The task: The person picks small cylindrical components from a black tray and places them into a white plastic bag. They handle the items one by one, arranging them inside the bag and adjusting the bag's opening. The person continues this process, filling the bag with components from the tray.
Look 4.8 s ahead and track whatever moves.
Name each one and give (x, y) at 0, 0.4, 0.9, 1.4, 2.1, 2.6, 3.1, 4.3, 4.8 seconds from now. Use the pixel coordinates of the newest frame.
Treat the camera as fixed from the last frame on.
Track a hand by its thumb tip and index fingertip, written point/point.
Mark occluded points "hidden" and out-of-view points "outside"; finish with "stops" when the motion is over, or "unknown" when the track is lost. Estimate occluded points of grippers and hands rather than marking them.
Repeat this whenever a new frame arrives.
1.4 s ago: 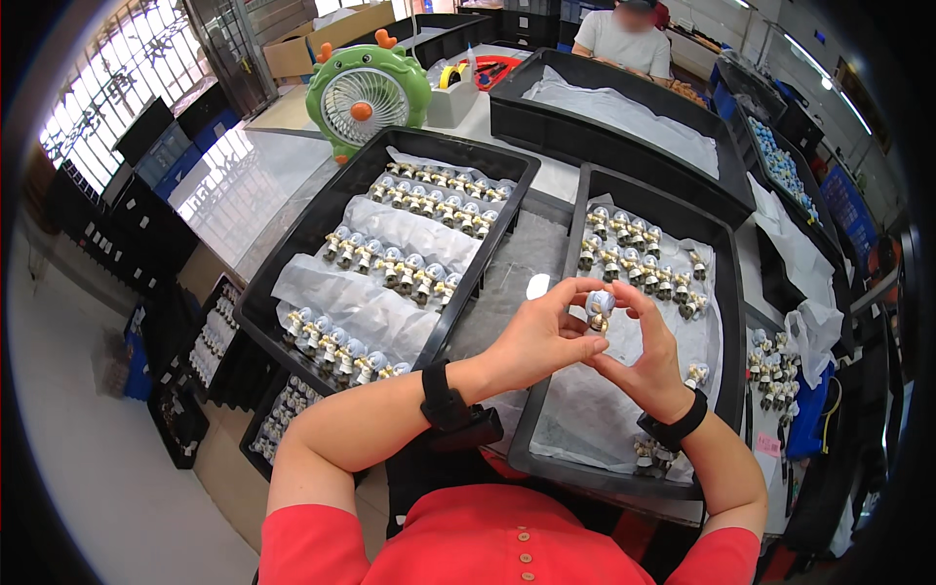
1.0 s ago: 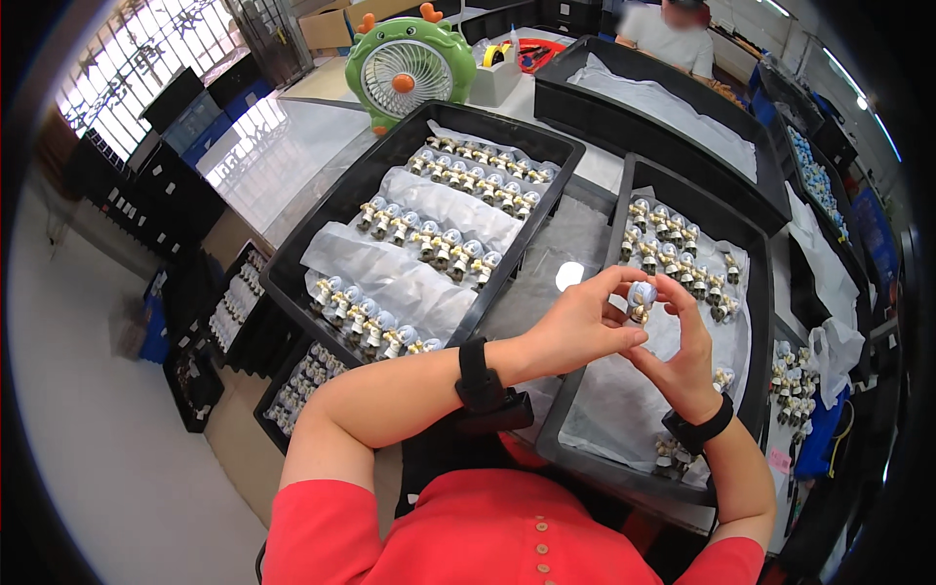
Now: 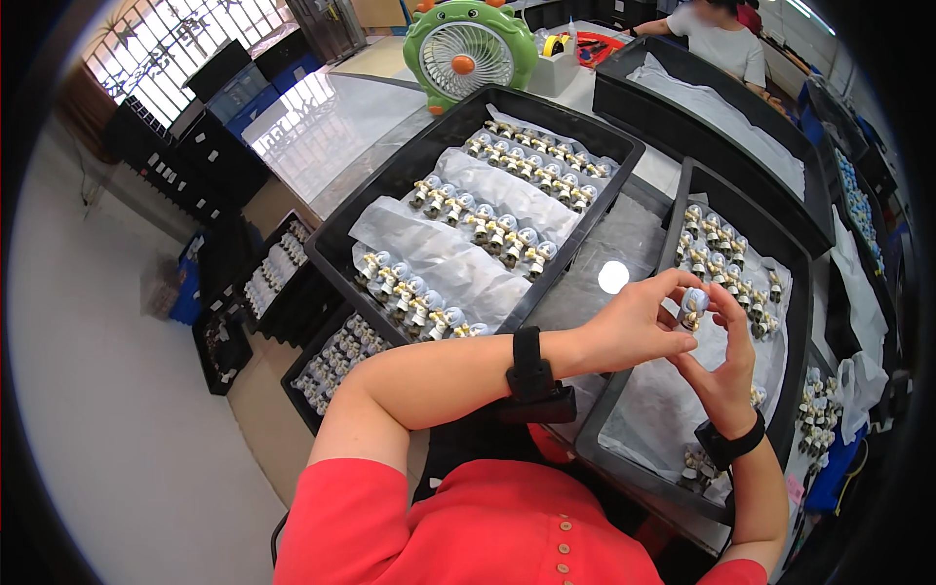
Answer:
small white and gold figurine with pale blue hair: (692, 309) (694, 308) (692, 308) (687, 307) (685, 310) (686, 309) (688, 311) (600, 208) (378, 226)
left hand: (691, 344)/(699, 287) (691, 344)/(699, 287) (690, 345)/(700, 287) (686, 344)/(694, 283) (688, 318)/(694, 279) (684, 311)/(688, 272) (681, 294)/(693, 288) (621, 219)/(623, 200) (375, 238)/(380, 216)

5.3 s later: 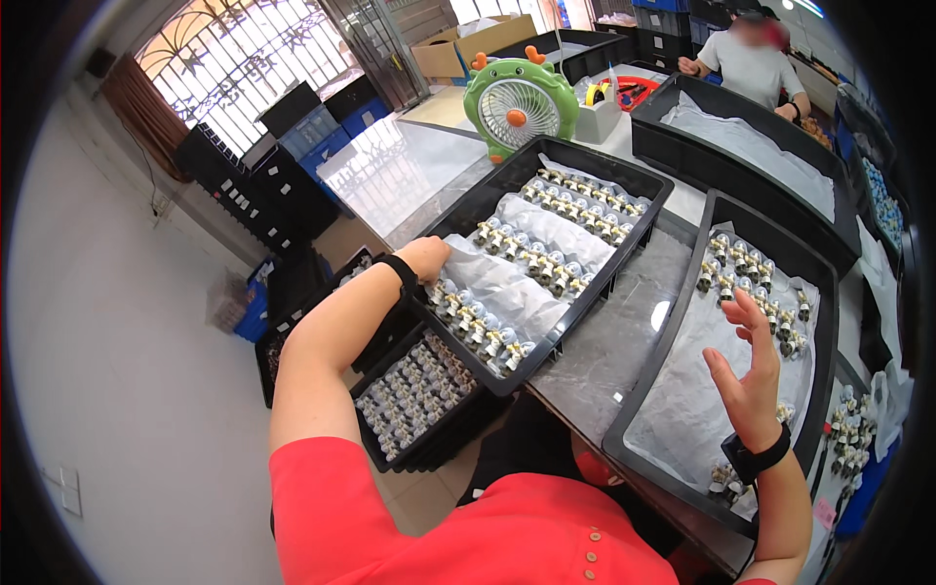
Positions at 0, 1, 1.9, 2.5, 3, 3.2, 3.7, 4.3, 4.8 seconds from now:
left hand: (426, 282)/(436, 266) (434, 288)/(447, 275) (439, 289)/(440, 278) (445, 294)/(438, 283) (442, 295)/(441, 279) (433, 289)/(443, 278) (435, 290)/(448, 281) (448, 272)/(454, 259) (685, 382)/(712, 358)
right hand: (714, 356)/(741, 291) (710, 360)/(723, 310) (708, 362)/(712, 332) (704, 366)/(707, 344) stops

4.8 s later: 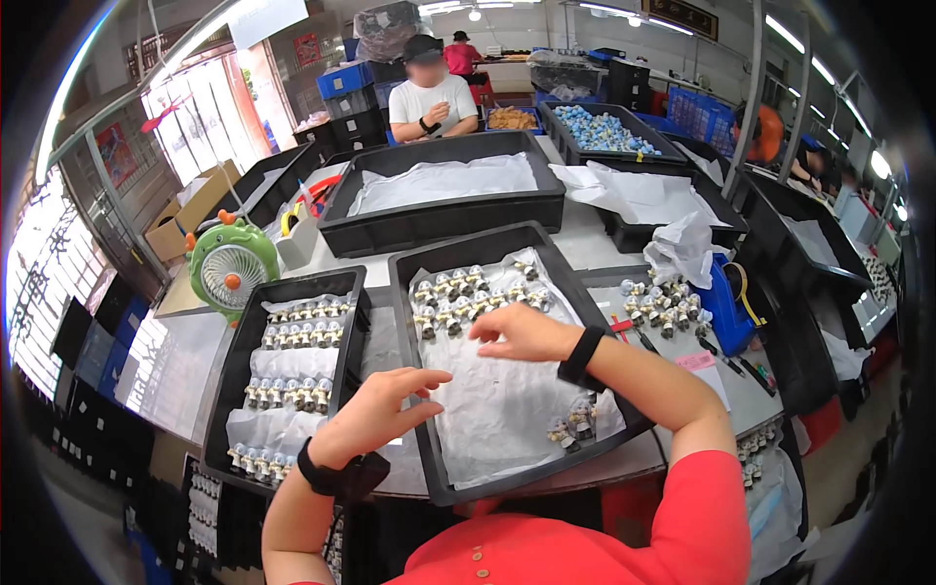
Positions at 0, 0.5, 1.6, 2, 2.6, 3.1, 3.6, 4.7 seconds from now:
white tissue paper sheet: (807, 238) (807, 238) (807, 238) (807, 238) (807, 238) (800, 233) (796, 227) (693, 203)
left hand: (439, 410)/(448, 379) (445, 417)/(453, 393) (426, 395)/(433, 385) (426, 391)/(430, 383) (429, 393)/(431, 386) (427, 393)/(430, 385) (429, 398)/(431, 393) (447, 399)/(450, 388)
right hand: (480, 352)/(476, 337) (637, 272)/(639, 262) (692, 301)/(691, 282) (828, 351)/(843, 331) (789, 266)/(789, 261) (814, 229)/(813, 228) (809, 244)/(806, 245) (750, 132)/(747, 136)

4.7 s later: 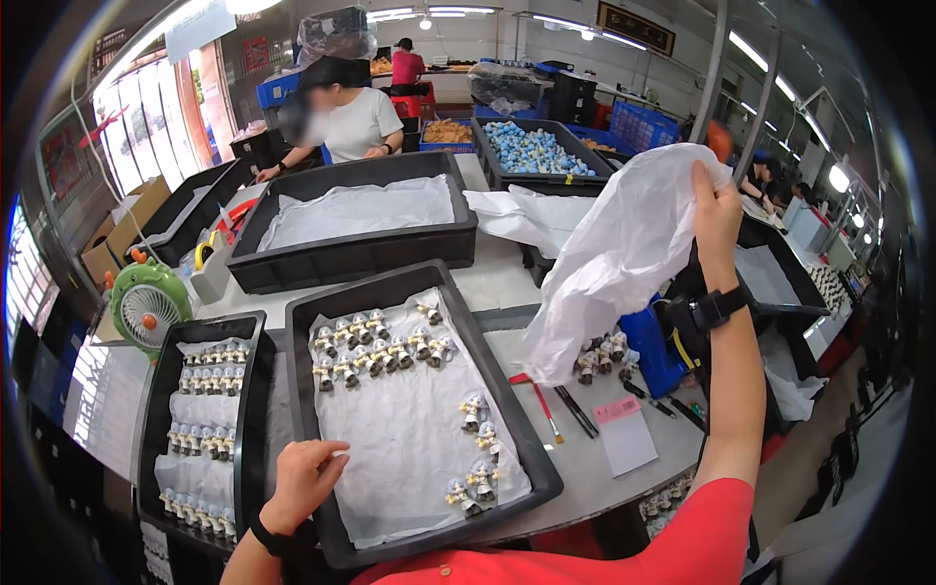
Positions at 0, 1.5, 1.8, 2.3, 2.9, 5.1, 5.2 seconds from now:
white tissue paper sheet: (622, 249) (298, 475) (265, 504) (248, 545) (223, 535) (238, 582) (237, 579)
left hand: (346, 458)/(348, 448) (202, 444)/(211, 438) (151, 450)/(153, 446) (171, 530)/(147, 490) (174, 458)/(174, 446) (225, 513)/(222, 513) (225, 513)/(222, 513)
right hand: (700, 165)/(697, 167) (516, 203)/(497, 205) (405, 375)/(395, 360) (305, 406)/(310, 407) (246, 462)/(247, 425) (356, 552)/(311, 534) (356, 554)/(312, 536)

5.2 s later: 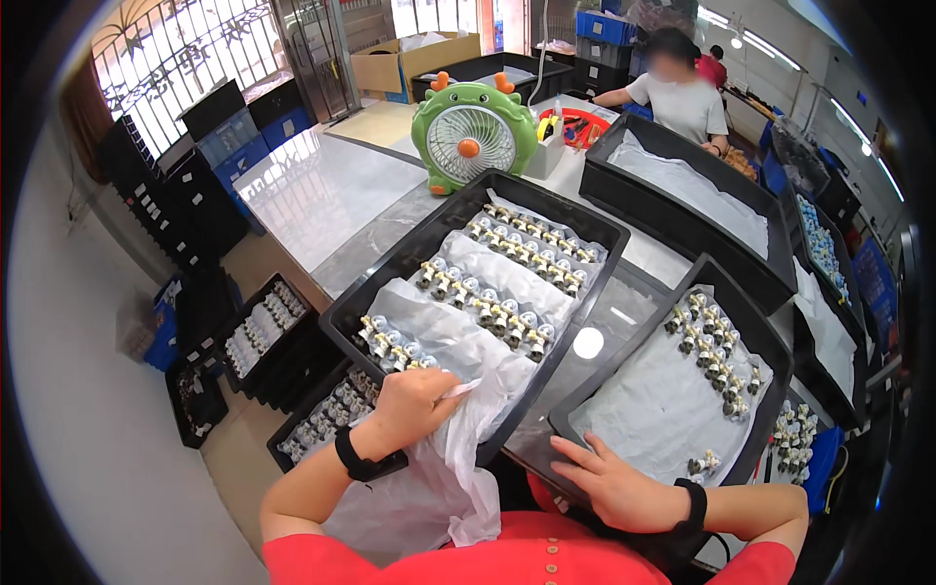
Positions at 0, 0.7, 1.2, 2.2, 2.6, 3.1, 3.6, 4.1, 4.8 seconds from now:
white tissue paper sheet: (436, 475) (450, 454) (454, 439) (458, 436) (461, 434) (460, 431) (451, 442) (452, 453) (444, 456)
black plastic tray with paper liner and a few figurines: (676, 405) (691, 395) stops
left hand: (461, 392)/(454, 389) (457, 399)/(452, 392) (448, 421)/(452, 402) (449, 418)/(449, 404) (450, 418)/(449, 403) (451, 414)/(452, 398) (462, 398)/(459, 390) (464, 399)/(457, 393) (446, 414)/(446, 403)
right hand: (583, 503)/(558, 467) (429, 359)/(423, 346) (426, 372)/(421, 370) (430, 393)/(424, 388) (431, 393)/(425, 389) (436, 388)/(424, 382) (476, 367)/(466, 358) (507, 387)/(488, 373) (504, 384)/(478, 366)

